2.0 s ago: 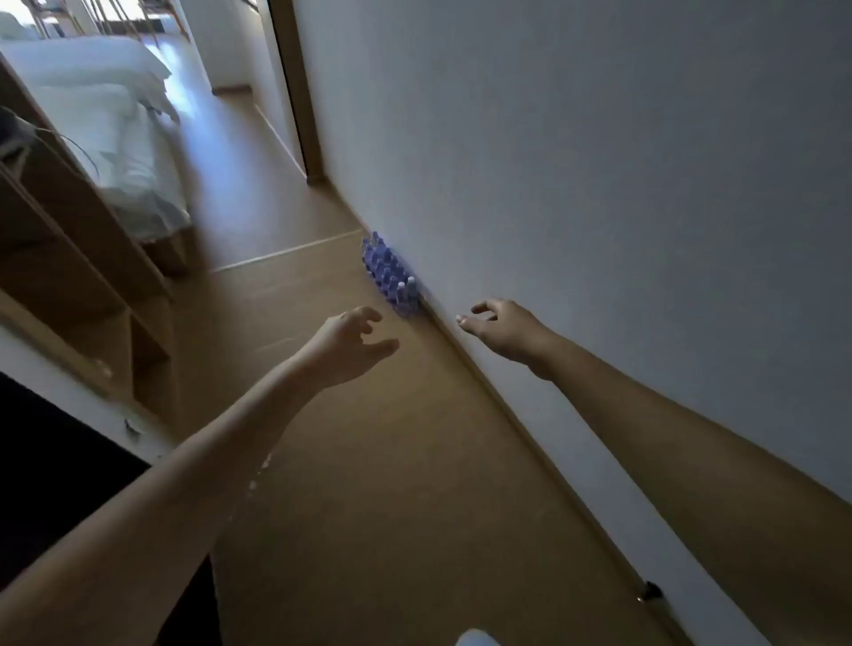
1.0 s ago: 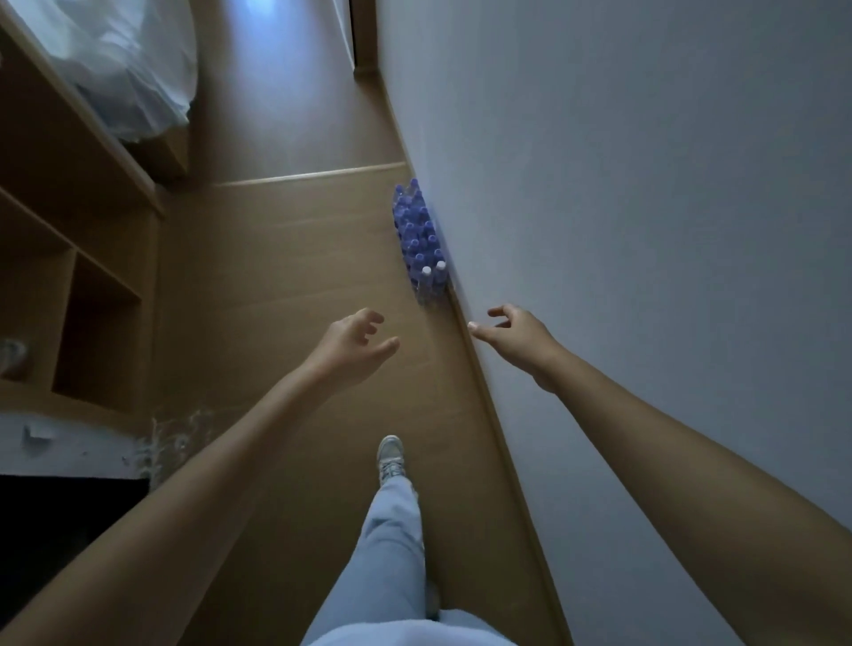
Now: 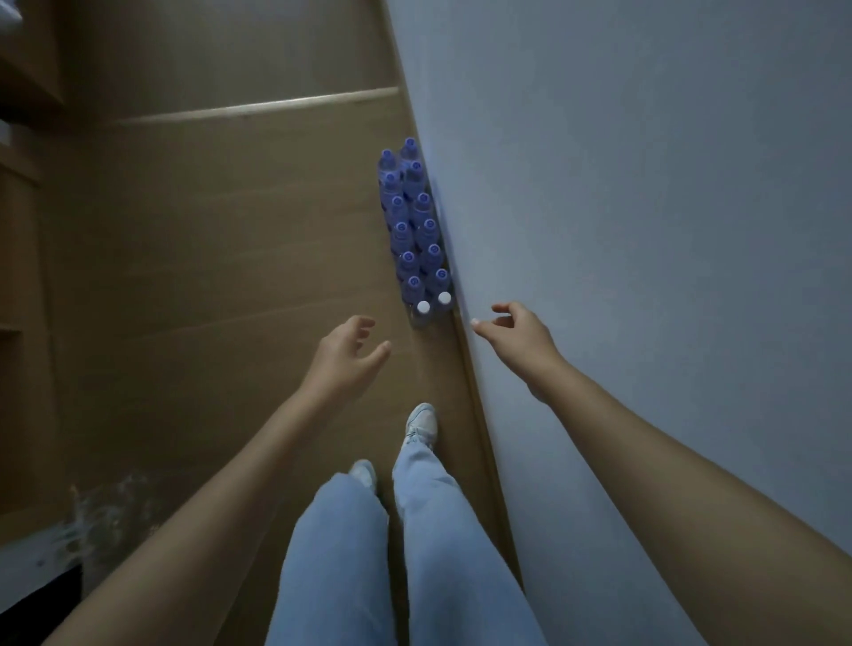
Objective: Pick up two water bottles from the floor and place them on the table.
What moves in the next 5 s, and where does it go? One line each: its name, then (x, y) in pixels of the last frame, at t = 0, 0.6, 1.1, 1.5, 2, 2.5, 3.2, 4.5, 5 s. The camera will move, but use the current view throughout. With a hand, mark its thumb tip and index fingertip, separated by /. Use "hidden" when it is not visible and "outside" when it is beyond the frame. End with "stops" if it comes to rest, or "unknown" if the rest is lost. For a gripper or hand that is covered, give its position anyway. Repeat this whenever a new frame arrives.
clear water bottle with white cap: (422, 313) (422, 313) (423, 317) (414, 314) (358, 263) outside outside outside outside
clear water bottle with white cap: (442, 304) (442, 304) (445, 304) (443, 309) (414, 259) outside outside outside outside
left hand: (387, 343)/(373, 324) (414, 316)/(403, 297) (426, 328)/(421, 302) (420, 323)/(412, 303) (365, 265)/(363, 244) outside outside outside outside
right hand: (471, 317)/(489, 308) (441, 304)/(457, 289) (437, 311)/(445, 295) (430, 318)/(442, 300) (400, 263)/(417, 237) outside outside outside outside

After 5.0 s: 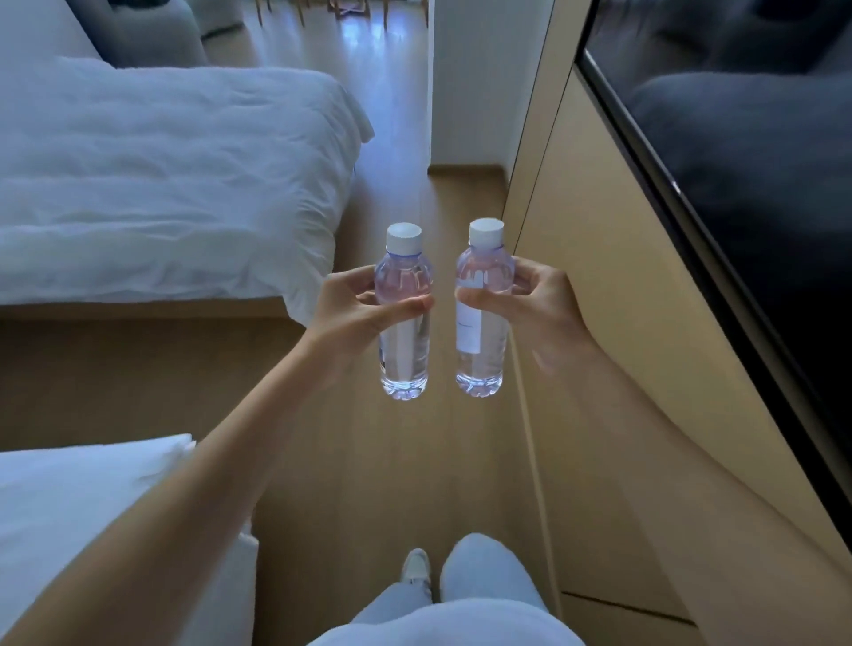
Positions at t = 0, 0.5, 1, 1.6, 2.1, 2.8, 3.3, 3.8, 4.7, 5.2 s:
clear water bottle with white cap: (403, 313) (412, 132) (385, 44) outside outside outside outside outside outside outside
clear water bottle with white cap: (483, 309) (462, 119) (422, 34) outside outside outside outside outside outside outside
left hand: (428, 304)/(419, 280) (430, 94)/(423, 87) (396, 7)/(392, 3) outside outside outside outside outside outside outside
right hand: (461, 295)/(469, 267) (448, 94)/(452, 82) (409, 9)/(413, 5) outside outside outside outside outside outside outside

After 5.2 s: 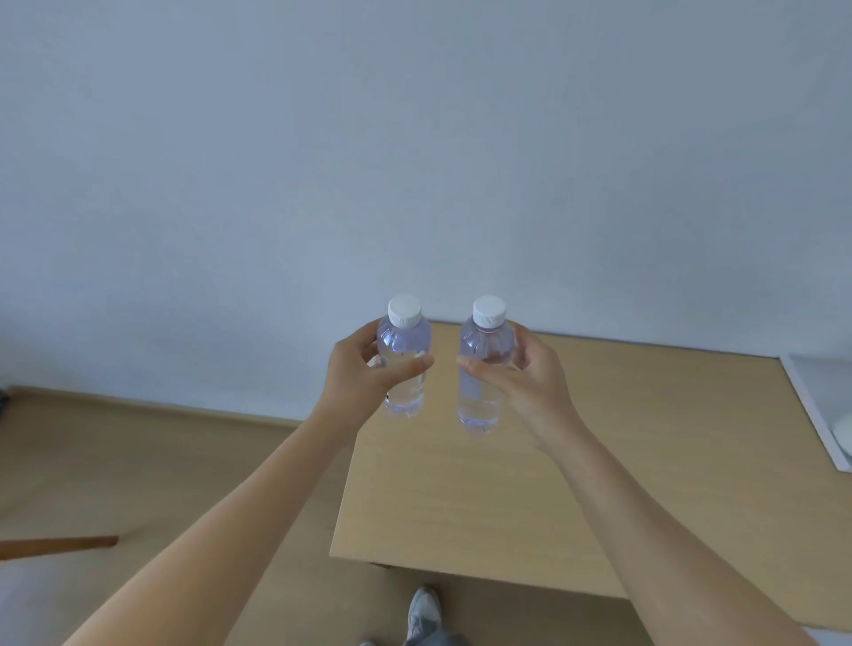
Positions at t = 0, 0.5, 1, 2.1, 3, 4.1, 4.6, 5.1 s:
clear water bottle with white cap: (405, 356) (411, 312) (403, 298) (405, 297) (405, 297) hidden hidden hidden
clear water bottle with white cap: (485, 364) (458, 312) (442, 295) (439, 296) (439, 296) hidden hidden hidden
left hand: (428, 359)/(414, 333) (431, 306)/(418, 283) (419, 291)/(394, 263) (411, 301)/(373, 263) outside outside outside outside
right hand: (462, 360)/(476, 336) (439, 306)/(461, 281) (421, 292)/(450, 266) (432, 304)/(471, 270) outside unknown

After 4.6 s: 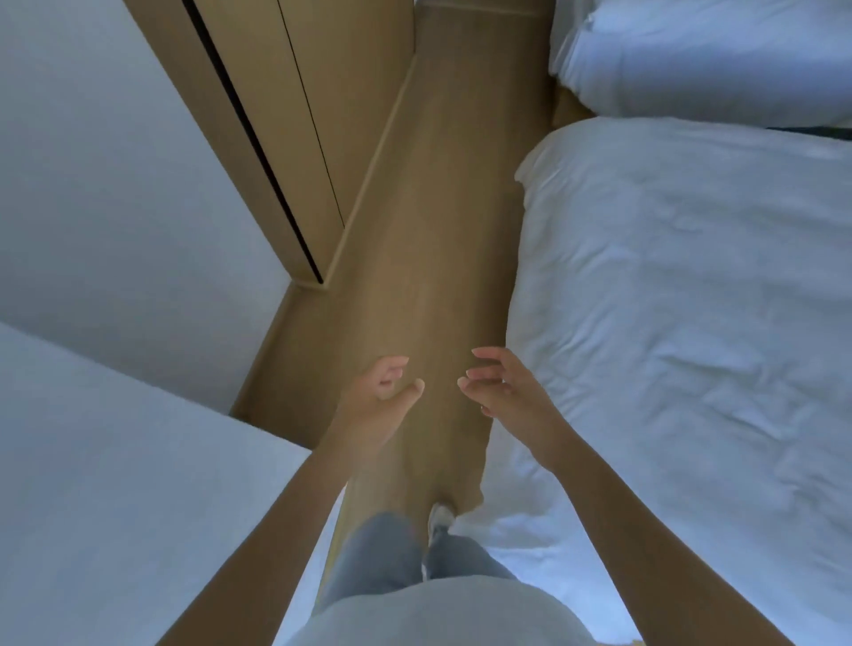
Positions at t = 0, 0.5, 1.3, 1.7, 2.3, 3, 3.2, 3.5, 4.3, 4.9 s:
left hand: (421, 376)/(410, 353) (428, 121)/(424, 120) outside outside outside outside outside outside outside outside
right hand: (457, 378)/(468, 351) (461, 118)/(472, 116) outside outside outside outside outside outside outside outside

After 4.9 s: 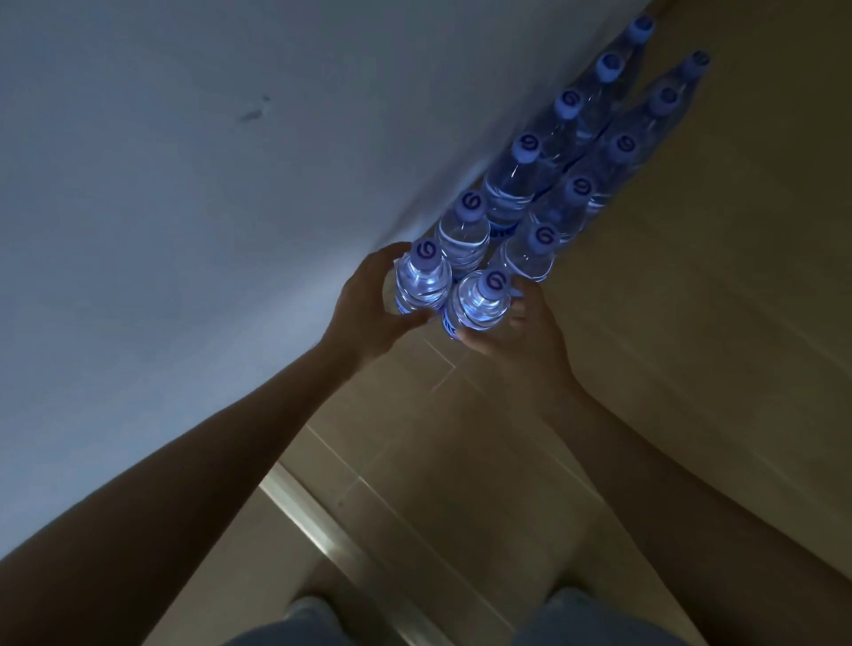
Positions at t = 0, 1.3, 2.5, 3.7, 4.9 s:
blue-capped water bottle with pink lettering: (421, 278) (328, 417) hidden hidden hidden
blue-capped water bottle with pink lettering: (479, 301) (576, 398) hidden hidden hidden
left hand: (434, 314)/(409, 249) (337, 578)/(282, 404) unknown
right hand: (454, 329)/(487, 286) (568, 582)/(648, 368) unknown

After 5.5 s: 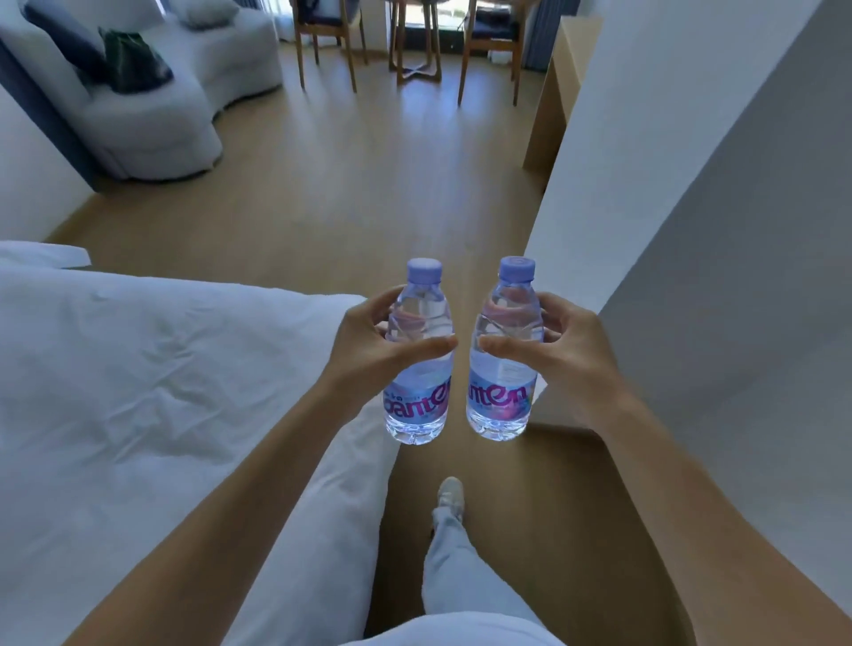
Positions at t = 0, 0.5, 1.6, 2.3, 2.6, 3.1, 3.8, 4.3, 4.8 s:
blue-capped water bottle with pink lettering: (419, 353) (468, 88) outside outside outside outside outside outside outside
blue-capped water bottle with pink lettering: (506, 350) (512, 68) outside outside outside outside outside stops
left hand: (450, 337)/(435, 301) (484, 100)/(474, 81) outside outside outside outside (646, 16)/(659, 5) (654, 19)/(660, 15) (643, 3)/(653, 3)
right hand: (483, 339)/(496, 304) (497, 101)/(508, 81) outside outside outside (660, 1)/outside (651, 19)/(668, 11) (653, 19)/(667, 20) (647, 13)/(665, 17)

